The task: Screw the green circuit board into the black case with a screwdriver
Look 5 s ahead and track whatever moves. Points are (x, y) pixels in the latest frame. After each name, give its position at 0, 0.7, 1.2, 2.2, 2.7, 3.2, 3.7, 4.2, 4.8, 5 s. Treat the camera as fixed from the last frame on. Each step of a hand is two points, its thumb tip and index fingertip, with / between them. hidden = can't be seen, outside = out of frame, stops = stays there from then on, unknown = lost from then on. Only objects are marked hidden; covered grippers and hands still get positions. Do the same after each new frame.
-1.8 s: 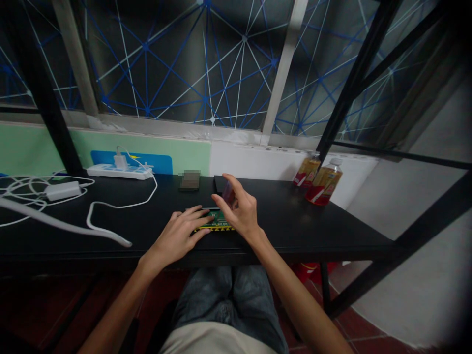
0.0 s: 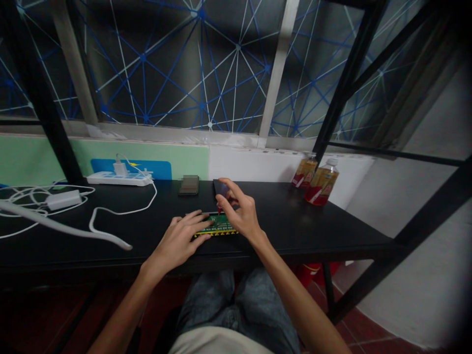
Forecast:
screwdriver with red and clear blue handle: (222, 199) (222, 198) (221, 199) (225, 195) (271, 192) (262, 194) (262, 194) (232, 195) (218, 196) (218, 196)
left hand: (207, 236)/(213, 224) (209, 234)/(214, 224) (210, 234)/(215, 224) (210, 234)/(215, 223) (209, 233)/(214, 221) (209, 233)/(214, 220) (209, 233)/(214, 220) (209, 225)/(209, 213) (202, 219)/(204, 220) (202, 219)/(204, 220)
right hand: (219, 199)/(218, 180) (217, 200)/(218, 181) (219, 200)/(219, 179) (224, 195)/(228, 178) (271, 184)/(276, 172) (263, 188)/(265, 176) (265, 185)/(269, 174) (240, 182)/(246, 173) (224, 183)/(231, 173) (225, 184)/(232, 173)

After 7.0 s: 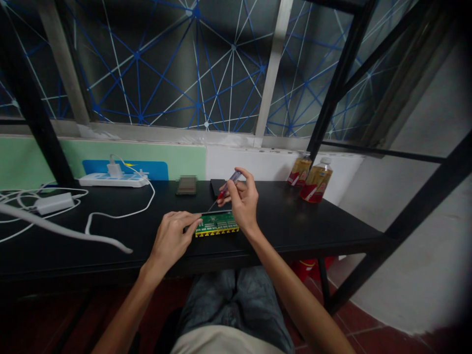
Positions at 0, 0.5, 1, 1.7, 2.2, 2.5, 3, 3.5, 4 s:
left hand: (201, 221)/(204, 219) (200, 220)/(206, 216) (198, 219)/(206, 215) (201, 217)/(203, 216) (198, 216)/(198, 212) (193, 211)/(191, 206) (192, 206)/(193, 215) stops
right hand: (229, 183)/(236, 169) (229, 188)/(234, 175) (233, 186)/(239, 175) (226, 190)/(230, 177) (230, 185)/(238, 178) stops

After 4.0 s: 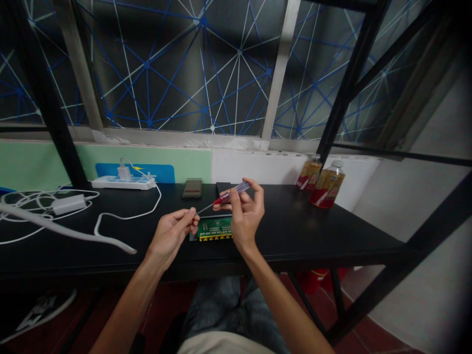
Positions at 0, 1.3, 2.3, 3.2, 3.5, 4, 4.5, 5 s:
screwdriver with red and clear blue handle: (222, 199) (222, 198) (212, 201) (211, 198) (206, 196) (210, 200) (207, 201) (203, 199)
left hand: (199, 210)/(199, 220) (195, 208)/(199, 211) (208, 241)/(208, 228) stops
right hand: (233, 192)/(244, 182) (233, 190)/(243, 177) (213, 195)/(216, 179) (204, 196)/(207, 179) (201, 191)/(202, 176) (202, 195)/(202, 185) (204, 194)/(200, 177) (202, 194)/(198, 180)

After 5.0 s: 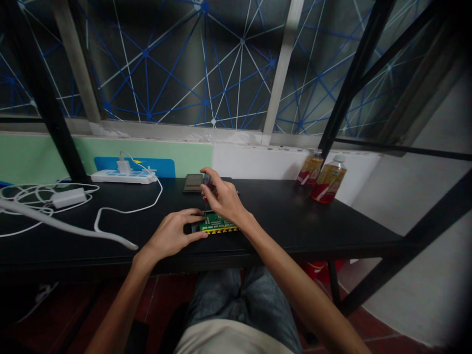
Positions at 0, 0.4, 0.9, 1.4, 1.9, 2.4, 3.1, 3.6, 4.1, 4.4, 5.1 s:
screwdriver with red and clear blue handle: (205, 192) (208, 194) (211, 192) (208, 192) (210, 192) (208, 194) (206, 189) (205, 185) (202, 187) (205, 182) (207, 188)

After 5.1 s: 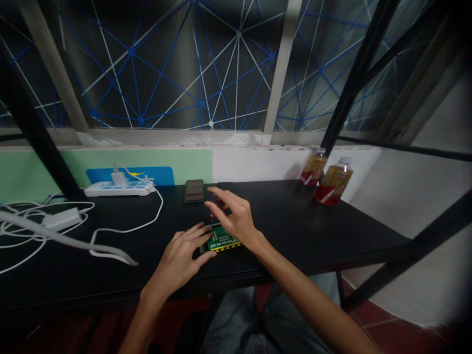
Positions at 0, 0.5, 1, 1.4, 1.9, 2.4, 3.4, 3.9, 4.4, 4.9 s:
screwdriver with red and clear blue handle: (213, 208) (214, 206) (220, 208) (215, 207) (214, 206) (214, 208) (232, 199) (229, 206) stops
right hand: (210, 205)/(206, 189) (213, 204)/(208, 185) (210, 205)/(209, 187) (216, 202)/(212, 186) (214, 206)/(209, 189) (211, 207)/(211, 189) (231, 193)/(233, 175) (226, 202)/(227, 184) (229, 198)/(231, 182) (227, 197)/(232, 183)

